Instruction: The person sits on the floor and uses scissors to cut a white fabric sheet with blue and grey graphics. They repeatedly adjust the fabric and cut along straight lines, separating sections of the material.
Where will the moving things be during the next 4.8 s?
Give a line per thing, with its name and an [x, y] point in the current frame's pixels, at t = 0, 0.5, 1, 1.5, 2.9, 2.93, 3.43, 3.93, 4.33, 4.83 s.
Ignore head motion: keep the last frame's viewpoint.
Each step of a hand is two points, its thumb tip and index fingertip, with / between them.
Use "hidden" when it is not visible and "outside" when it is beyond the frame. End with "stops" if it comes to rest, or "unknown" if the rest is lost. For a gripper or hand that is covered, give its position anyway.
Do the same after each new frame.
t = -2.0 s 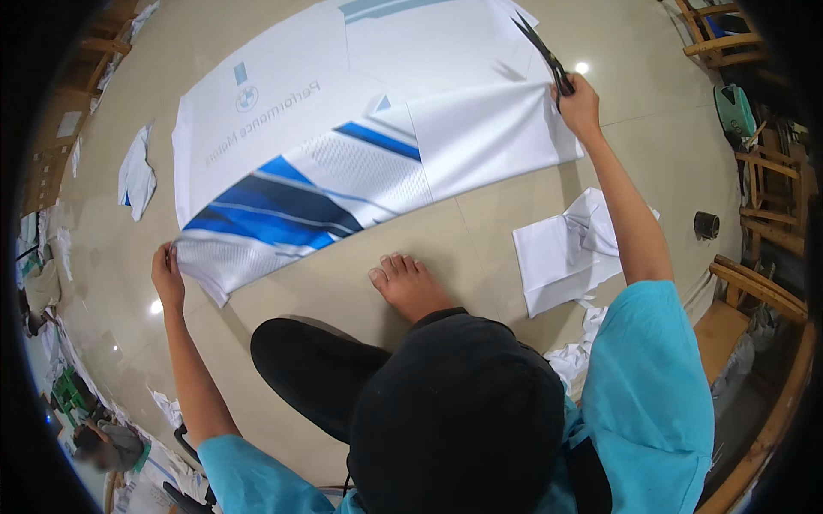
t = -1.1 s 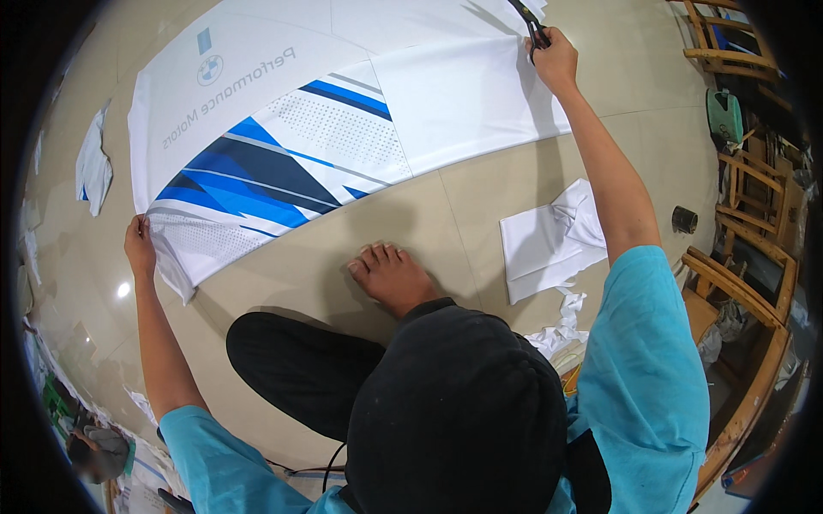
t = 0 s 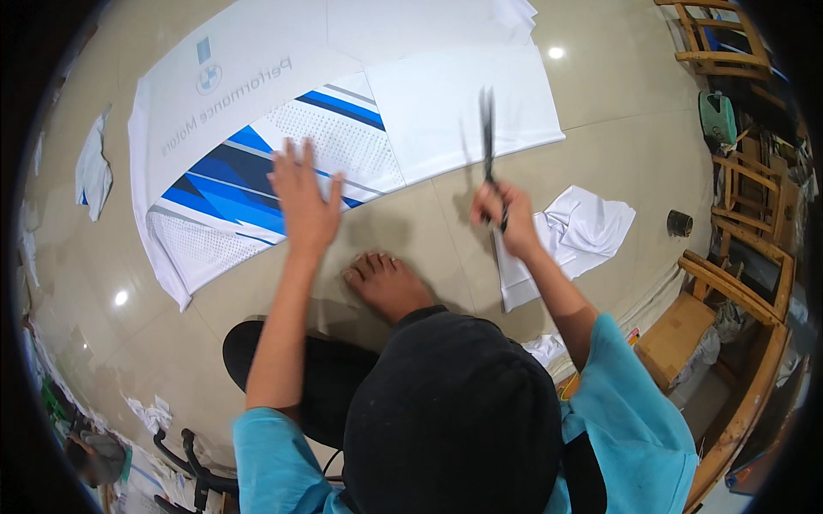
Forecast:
black scissors: [489, 167] [428, 234] [427, 228] [423, 225] [423, 224] [423, 224] [423, 223] [423, 224] [422, 224] [420, 214]
left hand: [333, 174]/[302, 140] [381, 169]/[353, 136] [375, 169]/[345, 138] [356, 154]/[322, 127] unknown
right hand: [477, 187]/[478, 201] [432, 258]/[435, 275] [419, 248]/[433, 264] [415, 250]/[439, 265] [415, 246]/[433, 264] [415, 247]/[433, 265] [414, 248]/[433, 266] [415, 248]/[434, 268] [415, 249]/[433, 268] [412, 239]/[431, 258]

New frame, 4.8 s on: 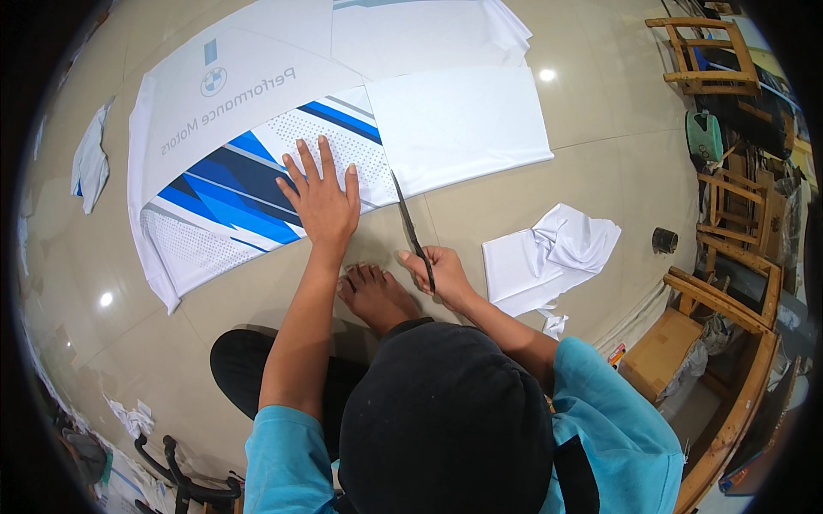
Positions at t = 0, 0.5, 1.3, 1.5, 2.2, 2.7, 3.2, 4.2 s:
black scissors: [410, 229] [408, 223] [406, 217] [404, 211] [403, 213] [398, 197] [399, 197] [393, 179]
right hand: [402, 253]/[420, 273] [399, 248]/[417, 266] [397, 241]/[414, 259] [395, 234]/[412, 252] [394, 235]/[409, 252] [389, 219]/[406, 236] [388, 220]/[405, 235] [381, 202]/[394, 219]

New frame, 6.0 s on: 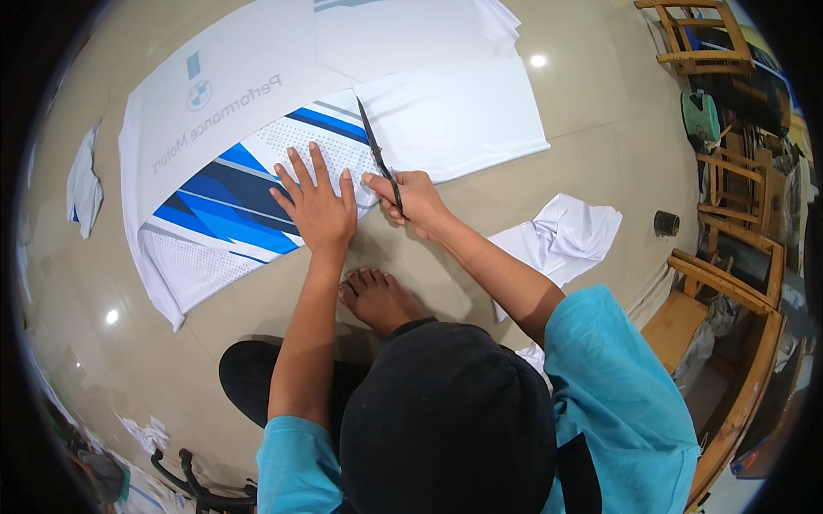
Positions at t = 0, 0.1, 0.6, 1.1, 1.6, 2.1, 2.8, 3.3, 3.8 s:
black scissors: [377, 152] [376, 143] [372, 138] [372, 137] [371, 133] [370, 128] [369, 126] [369, 126] [462, 119]
right hand: [365, 177]/[386, 195] [364, 168]/[385, 186] [360, 164]/[382, 181] [360, 163]/[383, 179] [359, 158]/[379, 174] [358, 151]/[378, 168] [357, 150]/[375, 165] [356, 150]/[377, 164] [448, 155]/[472, 158]

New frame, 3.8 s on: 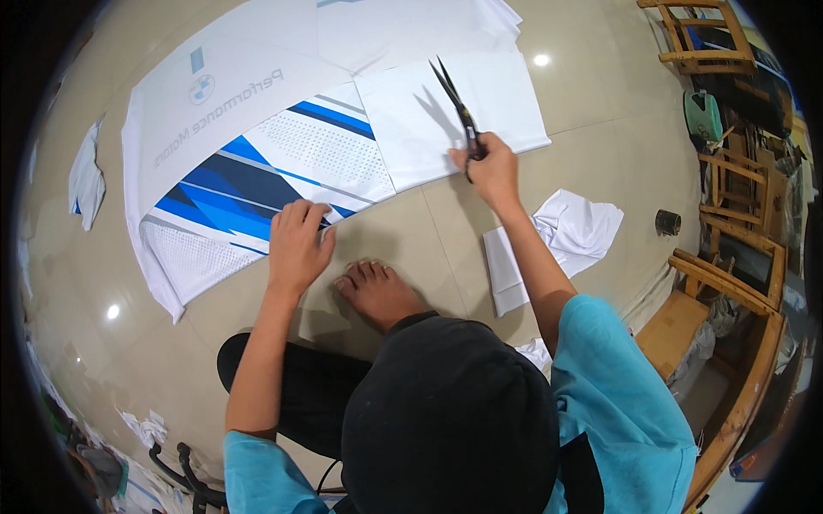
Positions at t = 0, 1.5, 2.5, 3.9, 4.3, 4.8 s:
black scissors: [464, 117] [468, 80] [478, 85] [420, 212] [410, 227] [398, 214]
white fabric sheet with blue and grey graphics: [325, 95] [344, 168] [342, 170] [333, 165] stops
left hand: [327, 230]/[323, 207] [287, 209]/[254, 184] [232, 178]/[195, 169] [362, 212]/[353, 198] [355, 209]/[351, 198] [355, 210]/[350, 201]
right hand: [450, 152]/[474, 156] [461, 108]/[490, 92] [467, 113]/[493, 101] [422, 237]/[442, 251] [419, 249]/[434, 267] [402, 235]/[418, 252]

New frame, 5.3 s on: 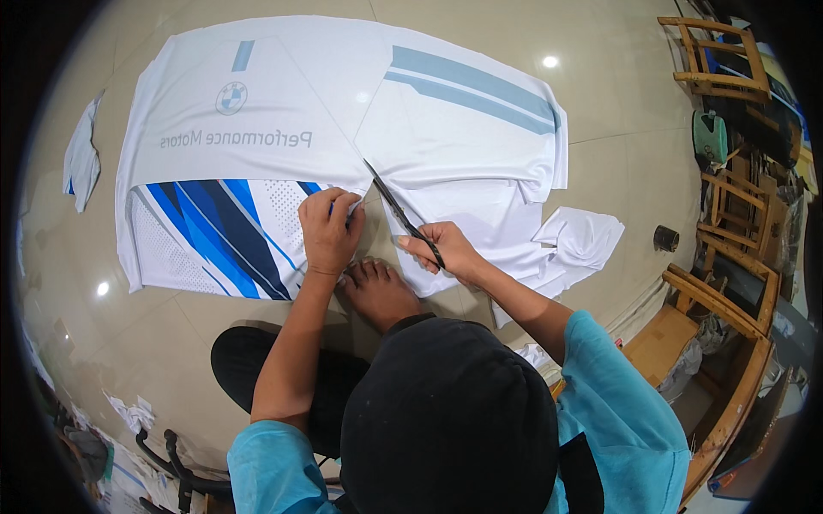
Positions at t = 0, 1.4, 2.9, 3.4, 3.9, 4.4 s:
black scissors: [400, 213] [401, 212] [394, 203] [385, 191] stops
right hand: [399, 240]/[425, 255] [402, 242]/[436, 256] [393, 233]/[428, 243] [385, 223]/[417, 237] [382, 221]/[408, 234] [382, 222]/[410, 234]

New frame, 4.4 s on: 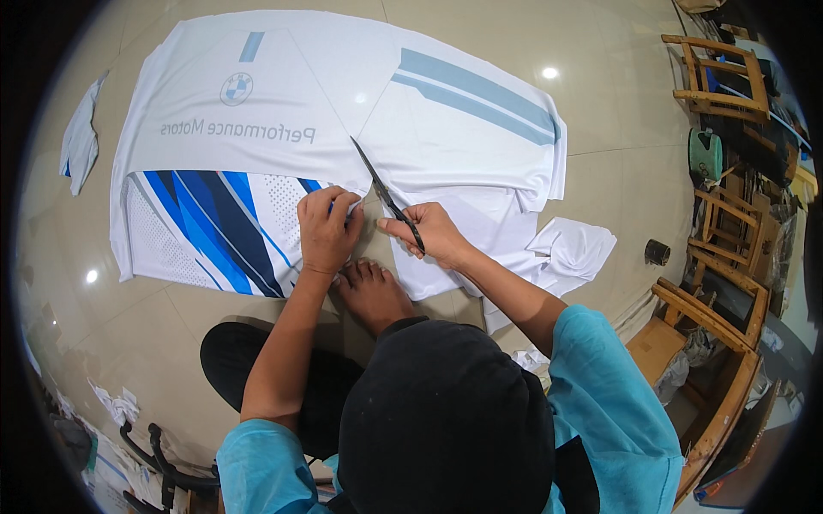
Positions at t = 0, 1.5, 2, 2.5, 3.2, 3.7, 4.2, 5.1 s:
black scissors: [383, 191] [376, 178] [369, 167] [370, 169] [360, 153] [359, 152] [354, 140] [346, 128]
right hand: [381, 224]/[408, 237] [370, 208]/[395, 223] [363, 194]/[389, 210] [363, 197]/[388, 212] [353, 181]/[379, 197] [353, 181]/[377, 196] [345, 171]/[370, 186] [336, 154]/[359, 171]

